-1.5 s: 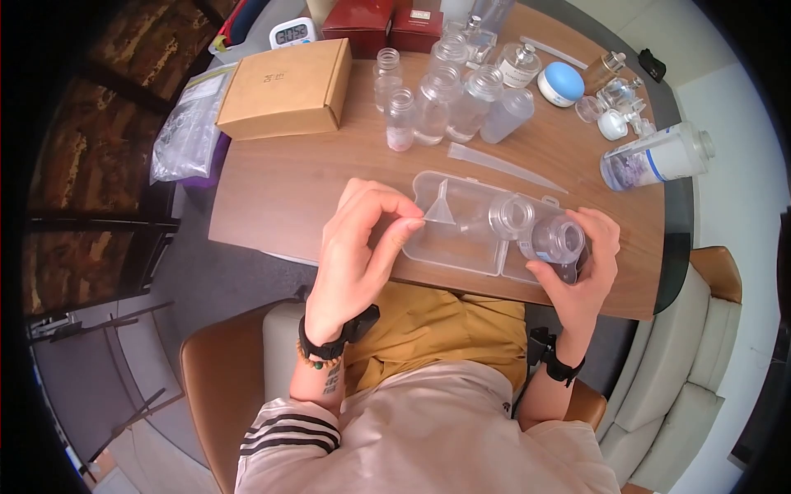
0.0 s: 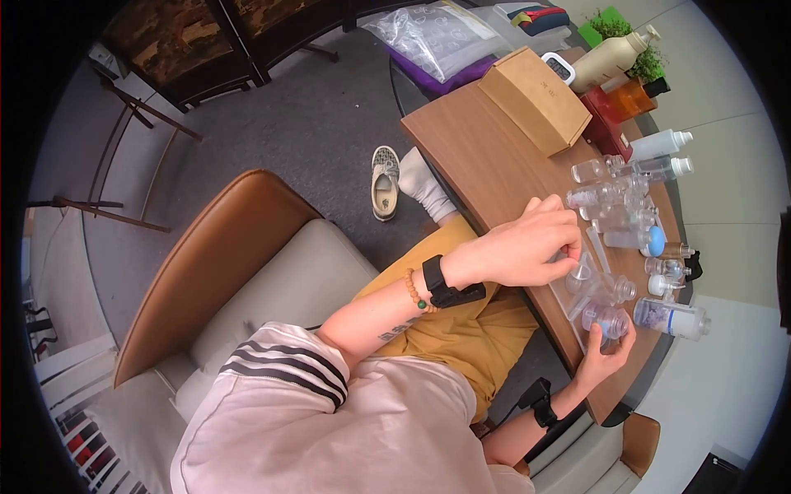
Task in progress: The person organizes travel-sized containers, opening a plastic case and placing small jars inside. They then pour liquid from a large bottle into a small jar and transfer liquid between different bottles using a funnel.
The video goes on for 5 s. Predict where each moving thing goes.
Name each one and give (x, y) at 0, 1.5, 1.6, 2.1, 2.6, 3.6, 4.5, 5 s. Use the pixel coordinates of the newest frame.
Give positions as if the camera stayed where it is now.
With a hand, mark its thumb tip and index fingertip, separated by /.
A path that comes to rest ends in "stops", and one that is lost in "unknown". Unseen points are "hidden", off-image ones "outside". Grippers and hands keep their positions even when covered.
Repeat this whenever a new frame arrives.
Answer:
small clear plastic funnel: (580, 273) (585, 258) (587, 258) (592, 258) (592, 258) (640, 278) (631, 289) (626, 286)
left hand: (571, 265)/(565, 260) (570, 253)/(568, 250) (573, 254)/(571, 250) (578, 255)/(576, 247) (580, 257)/(576, 248) (640, 261)/(630, 269) (636, 268)/(623, 277) (629, 269)/(617, 275)
right hand: (594, 323)/(623, 313) (606, 335)/(658, 337) (604, 333)/(660, 326) (592, 296)/(645, 252) (595, 282)/(643, 245) (616, 342)/(646, 339) (587, 335)/(633, 322) (588, 328)/(625, 317)

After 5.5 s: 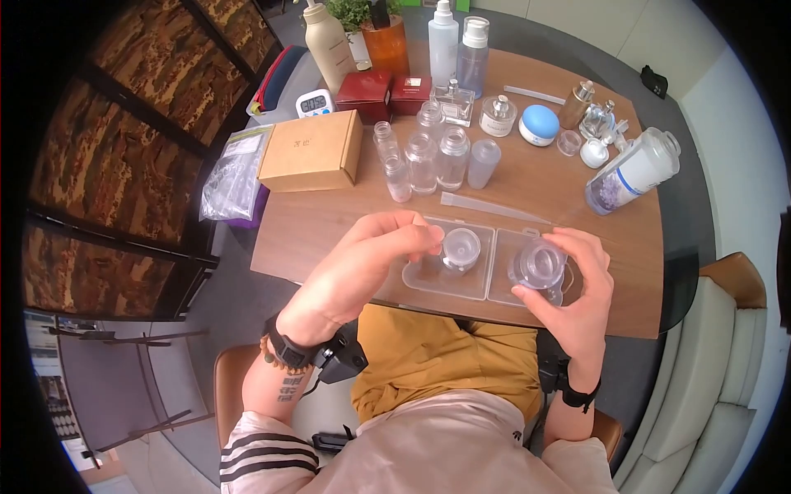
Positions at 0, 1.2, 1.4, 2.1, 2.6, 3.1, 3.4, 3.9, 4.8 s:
clear bottle with small blue label: (538, 266) (526, 257) (524, 256) (526, 244) (528, 236) stops
right hand: (522, 287)/(549, 241) (520, 276)/(526, 224) (517, 278)/(520, 222) (525, 269)/(519, 209) (538, 264)/(519, 204) (533, 261)/(509, 202) (544, 259)/(513, 200) (539, 260)/(508, 202) (534, 257)/(502, 204)

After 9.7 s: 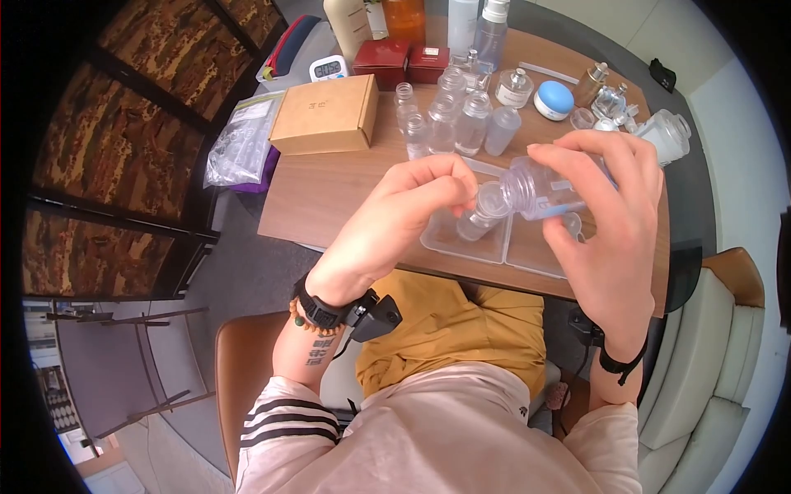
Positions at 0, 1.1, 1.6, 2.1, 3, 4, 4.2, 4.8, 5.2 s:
clear bottle with small blue label: (552, 188) (549, 182) (550, 181) (550, 180) (551, 181) (543, 175) (543, 169) (530, 164) (542, 164)
right hand: (572, 211)/(547, 157) (571, 207)/(538, 148) (571, 209)/(533, 147) (570, 208)/(532, 148) (575, 202)/(544, 147) (575, 197)/(533, 146) (576, 195)/(523, 143) (521, 204)/(481, 159) (552, 185)/(500, 151)

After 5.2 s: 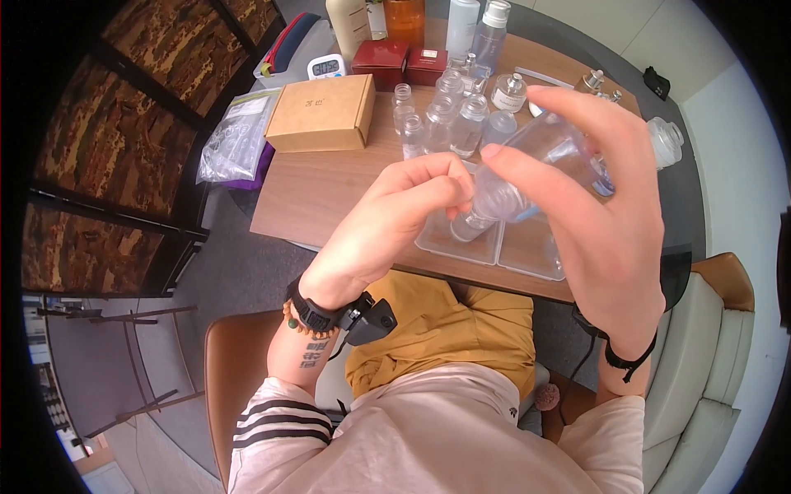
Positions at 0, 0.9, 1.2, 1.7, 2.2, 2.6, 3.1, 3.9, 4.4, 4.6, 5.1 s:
clear bottle with small blue label: (541, 168) (551, 168) (568, 181) (575, 226) (557, 232) (549, 234) stops
left hand: (462, 185)/(465, 206) (459, 178)/(455, 198) (450, 184)/(451, 205) (454, 194)/(450, 210) (381, 158)/(387, 187) (390, 177)/(398, 182) (390, 185)/(386, 184) (403, 190)/(393, 187) (410, 185)/(395, 180) (408, 186)/(390, 183) (410, 186)/(391, 188)
right hand: (550, 189)/(502, 154) (571, 193)/(532, 145) (559, 211)/(577, 154) (555, 241)/(586, 194) (541, 243)/(567, 205) (536, 247)/(561, 205) (626, 249)/(600, 242) (608, 227)/(591, 241) (582, 229)/(577, 228) (577, 233)/(581, 224) (574, 239)/(583, 216)

